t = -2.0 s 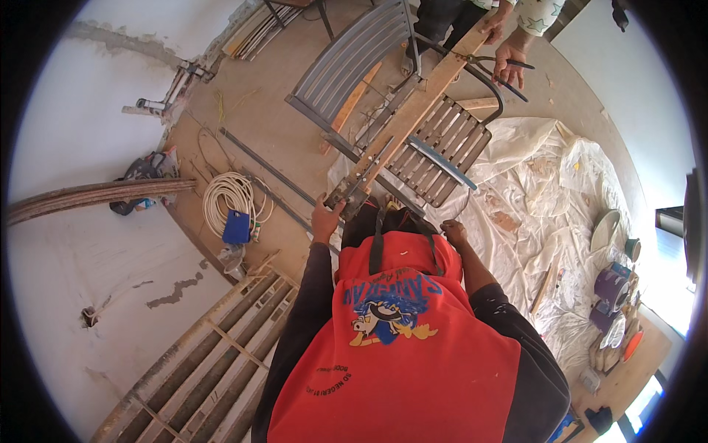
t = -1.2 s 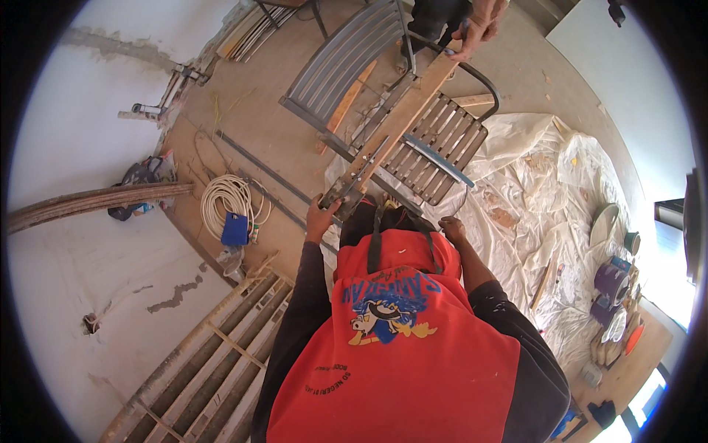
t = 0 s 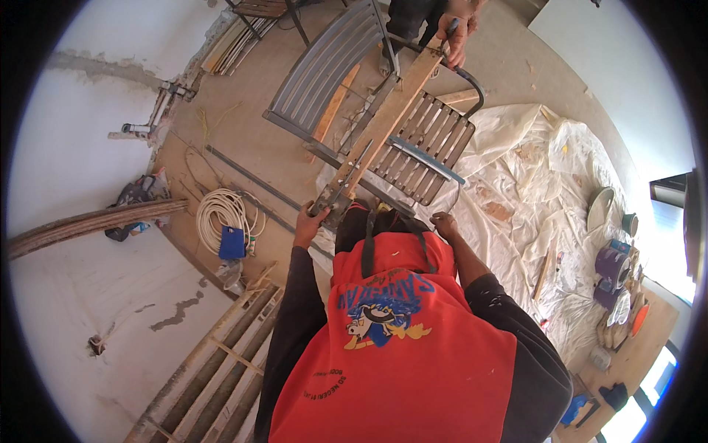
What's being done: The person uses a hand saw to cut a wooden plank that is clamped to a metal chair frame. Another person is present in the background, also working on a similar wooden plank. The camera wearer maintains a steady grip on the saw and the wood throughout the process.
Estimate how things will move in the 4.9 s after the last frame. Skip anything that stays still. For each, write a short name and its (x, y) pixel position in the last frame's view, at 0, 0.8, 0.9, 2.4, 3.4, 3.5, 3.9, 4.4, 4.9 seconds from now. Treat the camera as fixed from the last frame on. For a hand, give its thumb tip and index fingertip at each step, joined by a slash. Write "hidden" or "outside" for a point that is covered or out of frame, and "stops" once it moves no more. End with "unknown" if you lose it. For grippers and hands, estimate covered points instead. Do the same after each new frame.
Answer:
long blue metal bending lever: (428, 159) (428, 159) (428, 159) (435, 150) (417, 177) (415, 179) (420, 172) (422, 175) (412, 194)
thin metal rod with black handle: (341, 185) (341, 183) (341, 183) (350, 197) (347, 188) stops
right hand: (430, 219)/(433, 215) (427, 210)/(429, 212) (430, 203)/(435, 202) (451, 162)/(449, 156) (443, 194)/(449, 199) (443, 193)/(449, 198) (447, 184)/(454, 187) (451, 195)/(457, 188) (437, 228)/(439, 211)

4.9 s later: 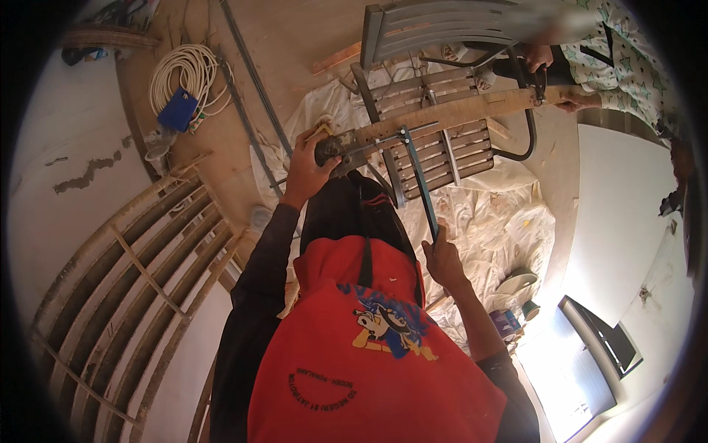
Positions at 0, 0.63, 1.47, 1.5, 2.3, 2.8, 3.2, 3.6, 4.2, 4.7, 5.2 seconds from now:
long blue metal bending lever: (426, 197) (409, 199) (457, 180) (457, 181) (486, 182) (493, 173) (481, 177) (493, 177) (475, 198) (488, 200) (482, 218)
thin metal rod with black handle: (370, 145) (354, 150) (353, 148) (353, 149) (356, 148) (357, 147) stops
left hand: (338, 159)/(325, 135) (323, 166)/(300, 176) (320, 166)/(298, 177) (320, 166)/(299, 177) (323, 167)/(300, 173) (330, 164)/(305, 171) (329, 165)/(307, 168) (329, 167)/(308, 170) (328, 165)/(304, 175) (329, 168)/(306, 173) (333, 169)/(311, 175)
right hand: (426, 244)/(436, 229) (394, 250)/(413, 233) (475, 225)/(479, 206) (476, 225)/(479, 207) (504, 203)/(507, 184) (518, 198)/(511, 171) (513, 207)/(503, 179) (524, 204)/(514, 176) (502, 245)/(497, 210) (508, 252)/(498, 225) (508, 262)/(494, 239)

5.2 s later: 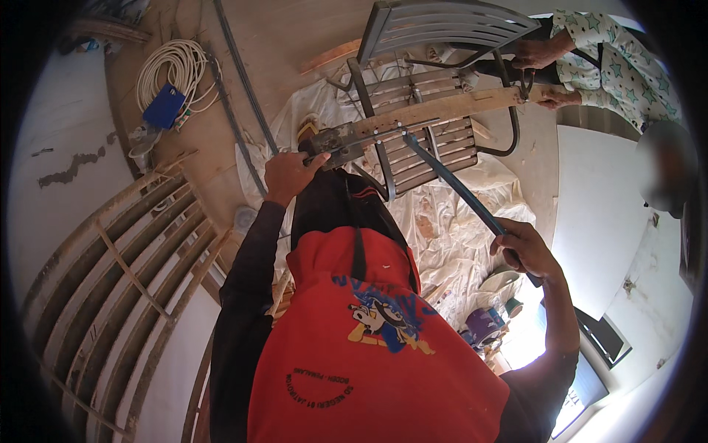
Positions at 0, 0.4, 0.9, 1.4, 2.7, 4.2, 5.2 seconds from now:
long blue metal bending lever: (476, 203) (476, 200) (474, 194) (474, 192) (479, 135) (493, 140) (453, 209)
right hand: (503, 242)/(488, 222) (503, 234)/(490, 219) (499, 223)/(484, 210) (503, 213)/(484, 196) (534, 141)/(497, 131) (568, 160)/(540, 140) (499, 247)/(483, 217)

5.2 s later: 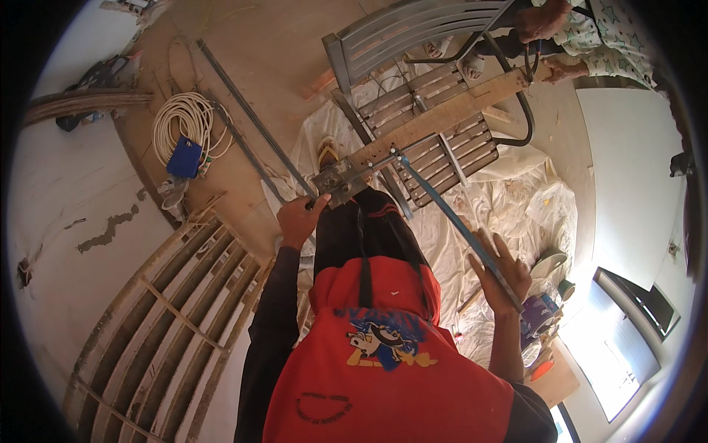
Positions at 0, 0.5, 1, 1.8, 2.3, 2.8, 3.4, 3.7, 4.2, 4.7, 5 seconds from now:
long blue metal bending lever: (462, 229) (484, 230) (464, 217) (443, 219) (421, 217) (405, 213) (444, 214) (464, 211) (468, 209) (464, 220) (447, 224)
left hand: (327, 197)/(310, 205) (328, 196)/(311, 207) (334, 202)/(317, 209) (335, 202)/(318, 210) (331, 198)/(313, 210) (317, 201)/(303, 217) (324, 200)/(304, 209) (327, 200)/(308, 206) (330, 199)/(313, 206) (334, 198)/(318, 203) (333, 198)/(318, 203)
right hand: (514, 264)/(496, 232) (493, 286)/(500, 252) (487, 267)/(486, 233) (463, 273)/(466, 243) (432, 273)/(436, 242) (414, 272)/(422, 243) (466, 259)/(462, 247) (494, 260)/(489, 238) (525, 271)/(503, 259) (506, 290)/(503, 251) (483, 305)/(470, 254)

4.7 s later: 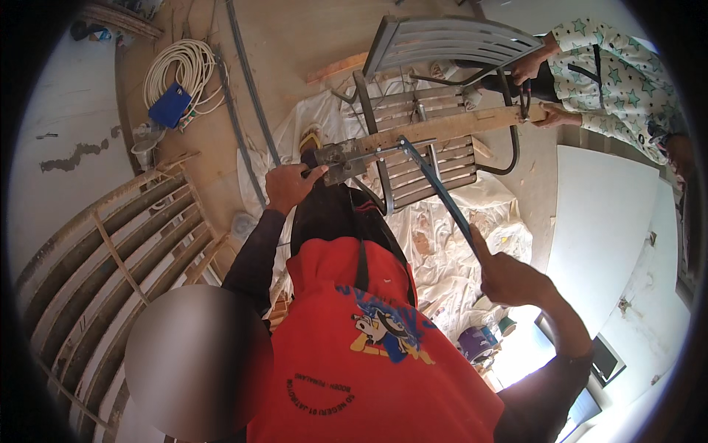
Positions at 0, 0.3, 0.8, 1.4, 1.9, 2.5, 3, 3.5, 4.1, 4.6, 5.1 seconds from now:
long blue metal bending lever: (456, 213) (439, 214) (421, 218) (412, 218) (411, 228) (406, 227) (403, 226) (403, 211) (397, 208) stops
right hand: (488, 283)/(487, 248) (463, 296)/(455, 247) (423, 305)/(422, 292) (403, 303)/(400, 268) (400, 279)/(410, 261) (410, 261)/(392, 264) (405, 259)/(391, 268) (403, 258)/(389, 269) (397, 263)/(383, 270) (394, 258)/(382, 267) (386, 262)/(373, 271)

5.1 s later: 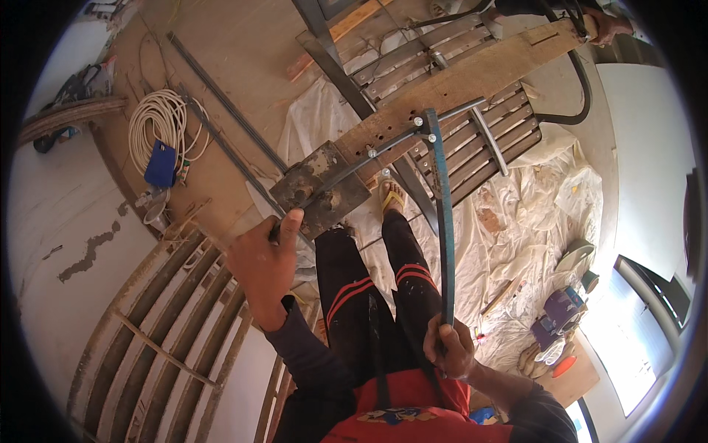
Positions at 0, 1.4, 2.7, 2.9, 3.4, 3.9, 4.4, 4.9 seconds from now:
long blue metal bending lever: (447, 227) (462, 228) (477, 216) (520, 215) (488, 292) (475, 284) (490, 258) (479, 259)
thin metal rod with black handle: (352, 168) (358, 183) (354, 178) (338, 185) (273, 249) (291, 267) (301, 289) (310, 274)
left hand: (299, 209)/(277, 237) (304, 232)/(279, 261) (300, 222)/(276, 253) (286, 241)/(270, 266) (256, 312)/(253, 318) (304, 330)/(311, 340) (311, 349)/(316, 351) (314, 335)/(318, 334)
right hand: (446, 323)/(429, 334) (475, 317)/(456, 323) (493, 302)/(474, 313) (514, 290)/(489, 300) (487, 316)/(482, 324) (473, 301)/(474, 297) (492, 274)/(489, 276) (487, 286)/(481, 285)

